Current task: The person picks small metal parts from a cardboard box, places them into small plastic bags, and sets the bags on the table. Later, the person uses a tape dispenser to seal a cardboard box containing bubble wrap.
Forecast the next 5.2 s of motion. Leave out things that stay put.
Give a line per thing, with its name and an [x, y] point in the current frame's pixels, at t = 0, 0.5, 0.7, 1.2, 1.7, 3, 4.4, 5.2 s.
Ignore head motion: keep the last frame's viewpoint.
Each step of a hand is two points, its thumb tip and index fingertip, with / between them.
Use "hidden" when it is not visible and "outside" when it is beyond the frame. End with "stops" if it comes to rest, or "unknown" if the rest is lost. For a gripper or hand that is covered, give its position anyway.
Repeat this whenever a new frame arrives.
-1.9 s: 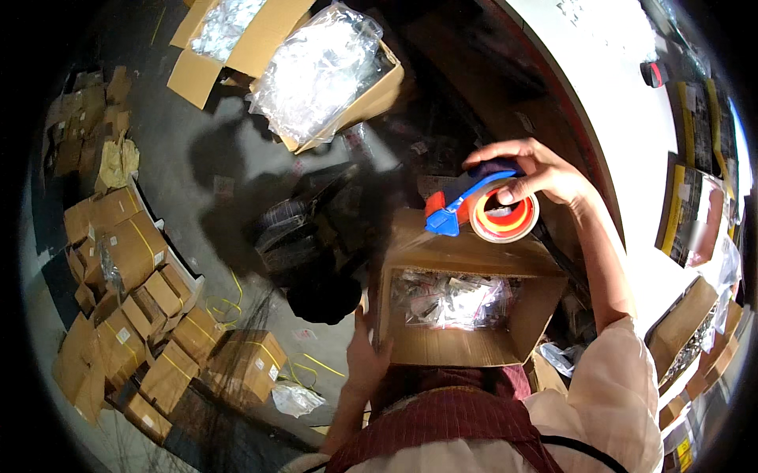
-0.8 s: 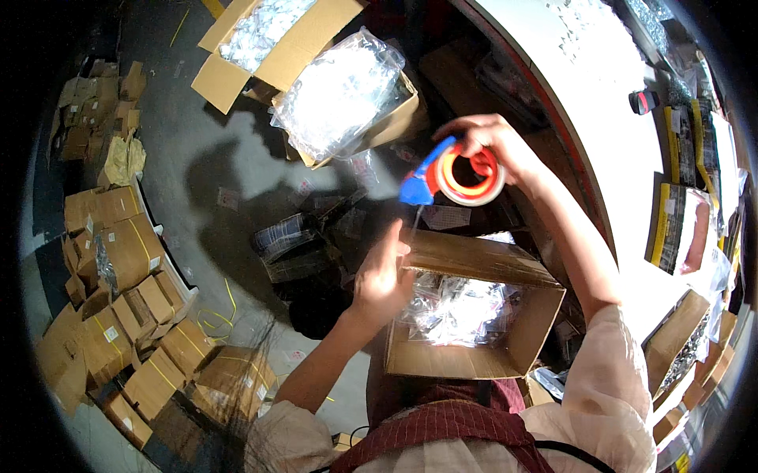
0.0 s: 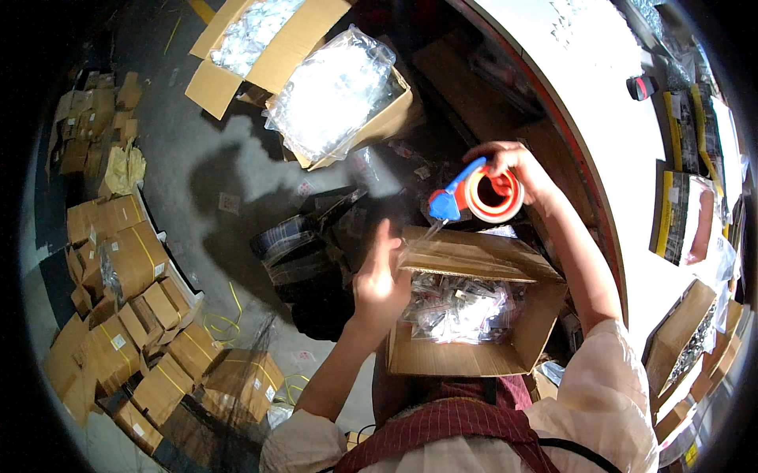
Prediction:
blue and orange tape dispenser: [480, 193] [496, 237] [470, 218] [517, 248] [534, 360] [557, 412] [616, 405] [648, 454]
open cardboard box of bagged metal parts: [471, 306] [474, 316] [469, 320] [455, 322] [481, 326] [501, 341] [538, 315] hidden
left hand: [403, 268]/[386, 226] [421, 276]/[436, 264] [421, 278]/[435, 269] [430, 279]/[441, 265] [472, 251]/[490, 237] [483, 348]/[481, 343] [526, 324]/[528, 307] [636, 344]/[649, 325]
right hand: [496, 174]/[470, 161] [516, 225]/[477, 213] [468, 207]/[446, 219] [479, 232]/[469, 245] [559, 364]/[539, 322] [556, 422]/[563, 410] [615, 409]/[610, 405] [641, 452]/[641, 446]

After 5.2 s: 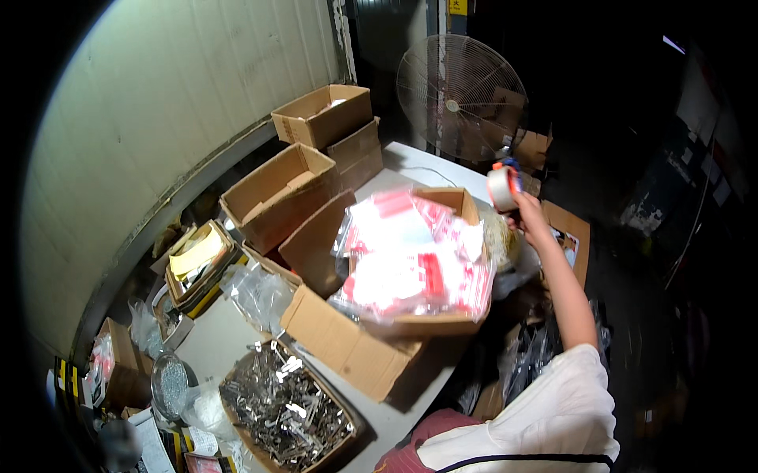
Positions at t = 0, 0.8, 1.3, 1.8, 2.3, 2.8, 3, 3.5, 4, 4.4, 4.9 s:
blue and orange tape dispenser: [506, 184] [411, 203] [423, 186] hidden hidden hidden hidden hidden hidden hidden hidden
left hand: [344, 440]/[319, 433] [350, 367]/[314, 358] outside outside outside outside outside outside outside outside outside
right hand: [512, 192]/[504, 199] [424, 199]/[434, 194] [452, 151]/[453, 148] unknown

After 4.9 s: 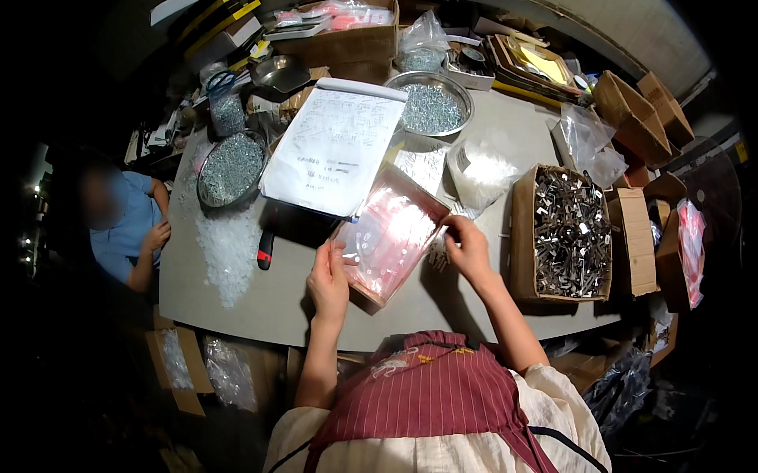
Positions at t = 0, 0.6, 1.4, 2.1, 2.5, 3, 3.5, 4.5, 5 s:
small clear zip bag: [356, 244] [382, 283] [442, 291] [445, 297] [442, 294] [435, 302] [454, 286] [459, 291] [454, 303]
small metal part: hidden hidden hidden hidden hidden hidden [500, 267] [465, 286] [454, 298]
left hand: [342, 252]/[344, 245] [384, 280]/[382, 279] [444, 298]/[442, 278] [447, 300]/[449, 289] [446, 299]/[446, 288] [441, 304]/[440, 293] [472, 288]/[471, 278] [477, 294]/[480, 290] [461, 291]/[466, 279]
right hand: [442, 238]/[443, 224] [453, 282]/[453, 274] [458, 289]/[455, 279] [496, 301]/[483, 283] [555, 252]/[555, 242] [553, 249]/[548, 239] [513, 280]/[504, 277] [492, 285]/[487, 274] [467, 286]/[470, 276]

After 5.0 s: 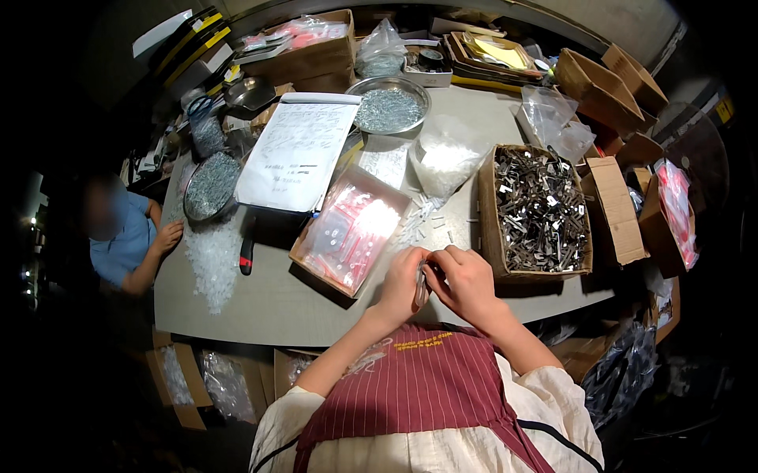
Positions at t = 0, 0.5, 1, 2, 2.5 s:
small clear zip bag: [420, 286] [426, 286] [426, 279] [425, 264] [426, 267]
left hand: [428, 275]/[431, 261] [427, 285]/[433, 275] [384, 279]/[388, 269] [410, 284]/[412, 267] [405, 285]/[413, 264]
right hand: [432, 268]/[433, 258] [444, 287]/[429, 271] [409, 311]/[391, 300] [444, 256]/[438, 249] [439, 253]/[441, 243]

